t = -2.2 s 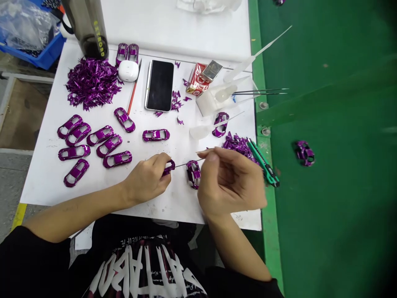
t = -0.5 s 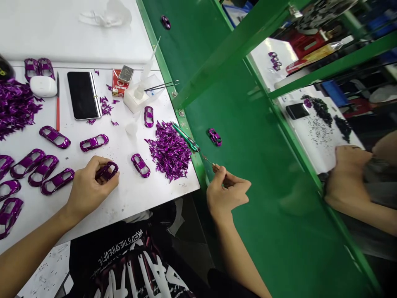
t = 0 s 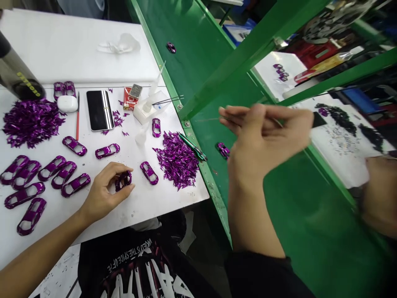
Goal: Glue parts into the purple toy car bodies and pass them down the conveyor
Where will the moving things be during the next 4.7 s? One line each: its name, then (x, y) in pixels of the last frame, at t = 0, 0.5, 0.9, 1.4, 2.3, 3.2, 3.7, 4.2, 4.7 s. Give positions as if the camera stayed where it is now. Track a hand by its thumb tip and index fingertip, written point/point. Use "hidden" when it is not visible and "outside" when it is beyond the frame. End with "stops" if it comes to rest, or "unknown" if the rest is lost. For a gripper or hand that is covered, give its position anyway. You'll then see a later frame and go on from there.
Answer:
purple toy car body: (123, 180) (112, 183) (117, 176) (204, 145) (252, 149) stops
purple toy car body: (223, 150) (223, 150) (223, 150) (172, 159) (115, 169) (114, 166) (116, 167) (115, 168) (119, 176)
white glue bottle with thin nozzle: (141, 139) (141, 139) (141, 139) (141, 139) (141, 139) hidden hidden (181, 146) (147, 137)
thin metal needle tool: (210, 120) (154, 100) (157, 99) stops
left hand: (134, 183)/(133, 173) (115, 181)/(123, 164) (122, 177)/(124, 162) (136, 181)/(139, 163) (124, 165)/(121, 154) (127, 168)/(122, 151) (126, 167)/(122, 152) (124, 167)/(120, 152) (127, 172)/(125, 162)
right hand: (256, 99)/(263, 111) (156, 86)/(157, 87) (136, 188)/(141, 182) (200, 154)/(206, 161) (134, 160)/(141, 163) unknown

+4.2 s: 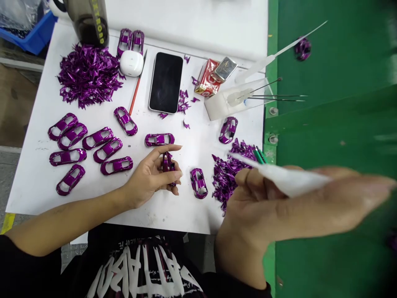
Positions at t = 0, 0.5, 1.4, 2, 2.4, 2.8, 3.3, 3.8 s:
purple toy car body: (167, 168) (173, 180) (172, 176) (171, 176) (175, 183) (158, 251) (159, 242) (157, 227)
white glue bottle with thin nozzle: (295, 181) (209, 136) stops
small purple plastic part: hidden hidden (189, 177) (179, 171) hidden hidden hidden hidden
left hand: (187, 176)/(180, 149) (197, 188)/(184, 166) (183, 164)/(181, 155) (180, 166)/(180, 161) (180, 170)/(184, 163) (166, 269)/(165, 223) (167, 262)/(159, 254) (168, 252)/(154, 238)
right hand: (284, 163)/(244, 145) (217, 155)/(217, 149) (194, 183)/(190, 180) (184, 180)/(177, 170) (168, 180)/(175, 169) (157, 266)/(155, 238) (149, 256)/(154, 237) (154, 233)/(161, 214)

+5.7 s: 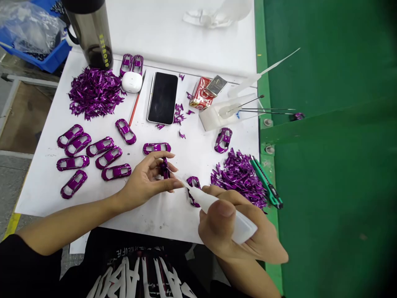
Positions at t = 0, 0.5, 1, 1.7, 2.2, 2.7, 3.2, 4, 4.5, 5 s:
purple toy car body: (164, 169) (164, 169) (164, 168) (174, 175) (172, 175) (168, 180) (167, 175) (170, 188) (162, 182) (166, 181)
thin metal needle tool: (249, 102) (249, 102) (249, 102) (249, 102) (249, 102) (249, 102) (249, 102) (249, 102) (233, 103) (191, 187)
small purple plastic part: hidden hidden hidden hidden (117, 100) (175, 178) (173, 177) hidden hidden hidden
left hand: (184, 184)/(173, 157) (184, 184)/(173, 158) (177, 179)/(172, 157) (176, 189)/(177, 171) (177, 191)/(175, 172) (179, 192)/(175, 169) (185, 195)/(176, 167) (178, 202)/(180, 161) (163, 184)/(169, 177) (162, 184)/(168, 183)

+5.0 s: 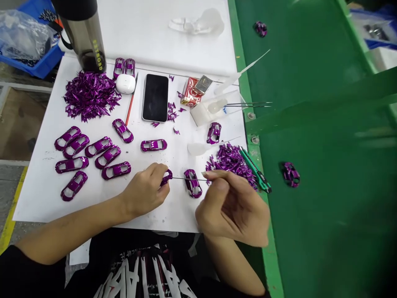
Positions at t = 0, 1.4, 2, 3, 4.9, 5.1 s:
purple toy car body: (166, 176) (168, 185) (166, 179) (386, 220) stops
purple toy car body: (290, 174) (290, 174) (290, 174) (202, 202) (164, 167) (164, 170)
white glue bottle with thin nozzle: (197, 149) (197, 149) (197, 149) (197, 149) (256, 185) (216, 142)
thin metal needle tool: (189, 179) hidden (233, 99) stops
left hand: (162, 179)/(168, 177) (183, 198)/(185, 185) (182, 194)/(180, 170) (190, 194)/(181, 165) (184, 178)/(171, 149) (182, 178)/(173, 153)

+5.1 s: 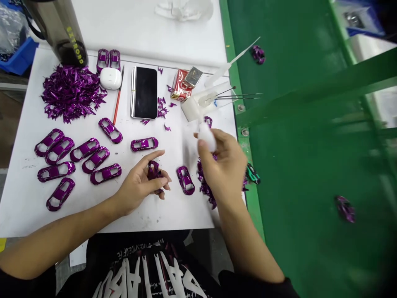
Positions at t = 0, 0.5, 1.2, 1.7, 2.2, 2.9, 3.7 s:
purple toy car body: (154, 172) (158, 183) (157, 183) (154, 187) (146, 210) (147, 251) (146, 239)
white glue bottle with thin nozzle: (207, 137) (188, 143) stops
small purple plastic part: hidden hidden (169, 175) (160, 172) hidden hidden hidden
left hand: (173, 179)/(164, 152) (175, 187)/(168, 162) (167, 171)/(166, 165) (160, 168)/(162, 165) (147, 176)/(151, 170) (159, 244)/(157, 197) (162, 257)/(152, 242)
right hand: (202, 140)/(207, 133) (209, 153)/(209, 151) (176, 183)/(169, 179) (169, 182)/(155, 172) (144, 193)/(142, 179) (149, 222)/(152, 203) (155, 237)/(154, 219)

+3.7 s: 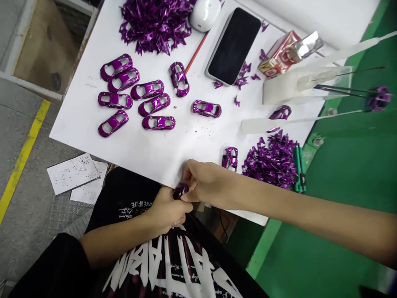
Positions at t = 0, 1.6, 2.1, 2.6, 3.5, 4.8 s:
purple toy car body: (181, 192) (222, 129) (222, 128) (218, 126) (214, 138) (229, 143)
white glue bottle with thin nozzle: (257, 126) (273, 190) hidden hidden hidden (272, 111)
small purple plastic part: hidden hidden hidden hidden (173, 40) (241, 140)
left hand: (190, 211)/(185, 197) (262, 151)/(235, 118) (265, 145)/(235, 119) (252, 134)/(235, 118) (237, 148)/(232, 133) (235, 158)/(240, 138)
right hand: (183, 196)/(186, 182) (266, 166)/(262, 187) unknown

